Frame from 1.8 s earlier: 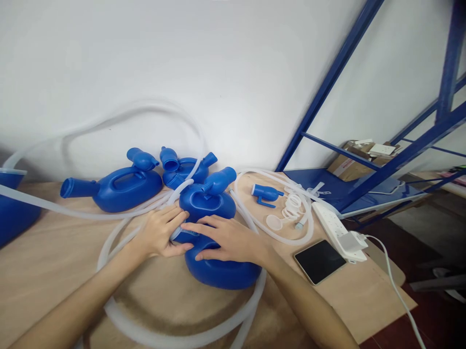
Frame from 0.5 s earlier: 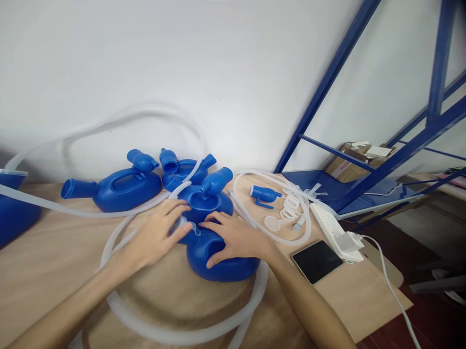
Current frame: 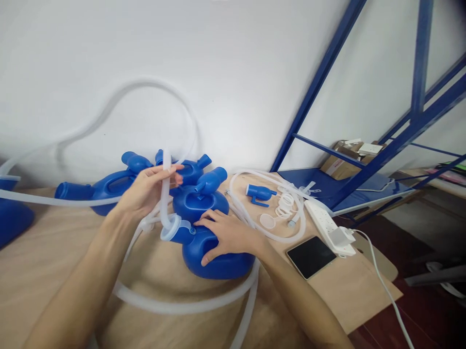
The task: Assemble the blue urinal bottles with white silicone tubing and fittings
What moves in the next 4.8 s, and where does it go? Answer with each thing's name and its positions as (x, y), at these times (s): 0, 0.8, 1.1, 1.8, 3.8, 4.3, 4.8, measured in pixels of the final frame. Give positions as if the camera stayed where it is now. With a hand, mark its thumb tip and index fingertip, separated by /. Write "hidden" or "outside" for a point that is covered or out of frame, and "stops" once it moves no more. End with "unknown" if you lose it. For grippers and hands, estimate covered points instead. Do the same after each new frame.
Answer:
white silicone tube with cap: (164, 307) (147, 340) (144, 342) (97, 236) (77, 249) (72, 248) (69, 252)
left hand: (178, 168)/(181, 168) (147, 169)/(139, 183) (160, 181)/(139, 201) (186, 198)/(195, 170) (190, 199)/(190, 196) (180, 223)/(191, 217) (190, 232)/(198, 242)
right hand: (198, 265)/(193, 225) (232, 200)/(236, 193) (242, 209)/(242, 201) (205, 288)/(197, 248) unknown

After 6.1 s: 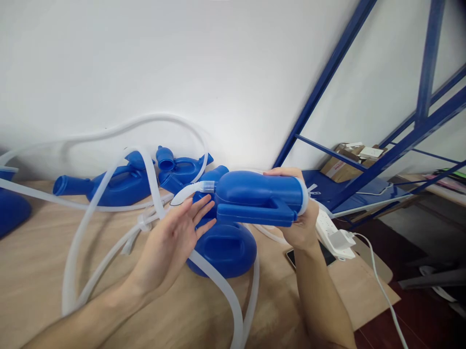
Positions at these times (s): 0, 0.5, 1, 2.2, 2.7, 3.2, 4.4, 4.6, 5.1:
white silicone tube with cap: (75, 242) (79, 241) (90, 237) (82, 239) (81, 236) stops
blue funnel cup with hook handle: (258, 196) (281, 213) (271, 238) hidden (244, 235) (260, 241) (264, 216) (267, 216) (256, 222)
left hand: (195, 193)/(210, 185) (178, 187)/(206, 183) (201, 201)/(225, 208) (205, 194)/(202, 200) (200, 189)/(202, 191) (192, 208)/(188, 214) (206, 211)/(213, 196) (205, 211)/(203, 199) (207, 216)/(200, 223)
right hand: (267, 212)/(266, 183) (282, 239)/(297, 222) (283, 275)/(293, 252) unknown

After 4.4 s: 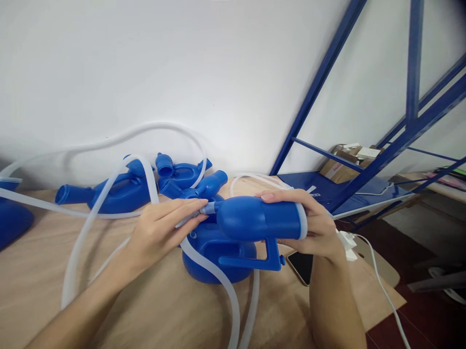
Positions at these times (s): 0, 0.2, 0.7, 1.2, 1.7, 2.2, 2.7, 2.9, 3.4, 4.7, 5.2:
white silicone tube with cap: (78, 244) (78, 245) (79, 244) (78, 242) (78, 243) (101, 200) (86, 231) (85, 233) (81, 241) (84, 244) (80, 246)
blue funnel cup with hook handle: (258, 219) (262, 219) (252, 225) (250, 225) (242, 234) (201, 181) (212, 196) (211, 194) (220, 202) (226, 218) (199, 186)
translucent white round lid: hidden hidden hidden hidden hidden (266, 224) (266, 224) (264, 221) (278, 185) (268, 210) (235, 165)
left hand: (203, 216)/(209, 201) (202, 216)/(200, 205) (204, 220)/(197, 228) (205, 216)/(206, 215) (210, 217)/(204, 219) (174, 187)/(177, 192) (190, 205)/(189, 189) (190, 206)/(190, 188) (200, 214)/(199, 194) (212, 239)/(213, 200) (195, 210)/(176, 175)
right hand: (271, 236)/(268, 230) (273, 237)/(271, 232) (268, 247)/(259, 238) (266, 246)/(261, 240) (261, 256)/(261, 252) (276, 212)/(273, 202) (267, 220)/(267, 215) (268, 232)/(261, 218) (268, 182)/(267, 171) (271, 186)/(241, 180) (234, 212)/(233, 205)

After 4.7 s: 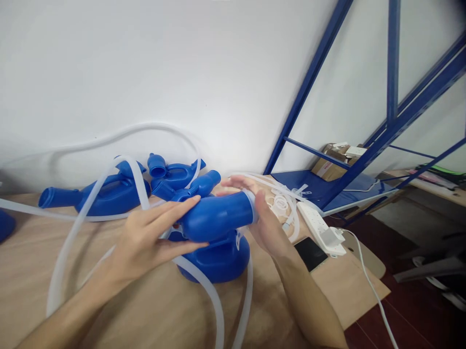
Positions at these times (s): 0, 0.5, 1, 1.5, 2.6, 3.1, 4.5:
blue urinal bottle: (215, 259) (215, 259) (215, 259) (215, 259) (215, 259) (215, 259) (295, 165)
white silicone tube with cap: (66, 247) (65, 249) (58, 254) (59, 253) (56, 254) (58, 258) (175, 243)
blue funnel cup with hook handle: (217, 216) (190, 186) (193, 187) (197, 188) (194, 193) (193, 187) (362, 143)
translucent white round lid: (252, 206) (221, 163) (220, 163) (224, 165) (228, 171) hidden hidden
left hand: (203, 238)/(203, 199) (186, 210)/(166, 175) (187, 212)/(170, 176) (191, 213)/(175, 180) (186, 213)/(168, 177) (187, 207)/(179, 176) (110, 191)/(113, 165)
right hand: (259, 184)/(232, 179) (224, 211)/(224, 204) (233, 199)/(225, 197) (232, 200)/(228, 194) (225, 207)/(230, 203) (235, 254)/(224, 218) (328, 166)/(317, 174)

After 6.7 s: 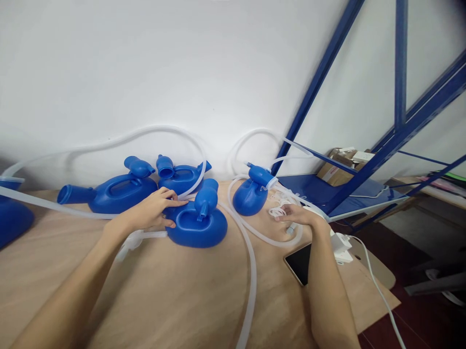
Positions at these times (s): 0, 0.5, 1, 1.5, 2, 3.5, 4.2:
blue urinal bottle with funnel cup: (197, 225) (202, 242) (202, 240) (202, 242) (203, 243) (196, 236) (195, 235)
white silicone ring: hidden (279, 209) (280, 206) (234, 200) (232, 207) (227, 203) hidden
left hand: (177, 223)/(191, 203) (210, 238)/(209, 193) (208, 228)/(210, 200) (205, 230)/(213, 205) (205, 232)/(213, 208) (192, 235)/(204, 201) (164, 189)/(166, 189)

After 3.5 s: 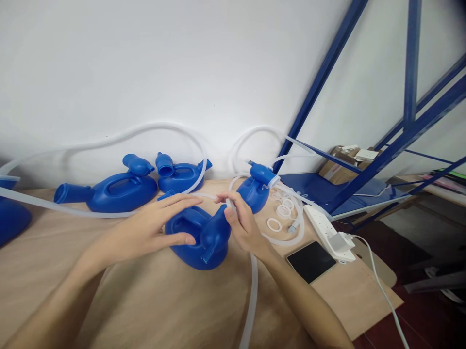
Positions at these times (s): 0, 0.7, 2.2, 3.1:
blue urinal bottle with funnel cup: (197, 238) (196, 237) (204, 233) (211, 227)
white silicone ring: hidden (148, 190) (171, 194) (171, 206)
left hand: (193, 237)/(205, 201) (164, 188)/(166, 188) (182, 195)/(180, 188) (154, 230)/(151, 218)
right hand: (225, 205)/(215, 197) (201, 241)/(197, 205) (204, 221)/(219, 194) (215, 215)/(220, 187)

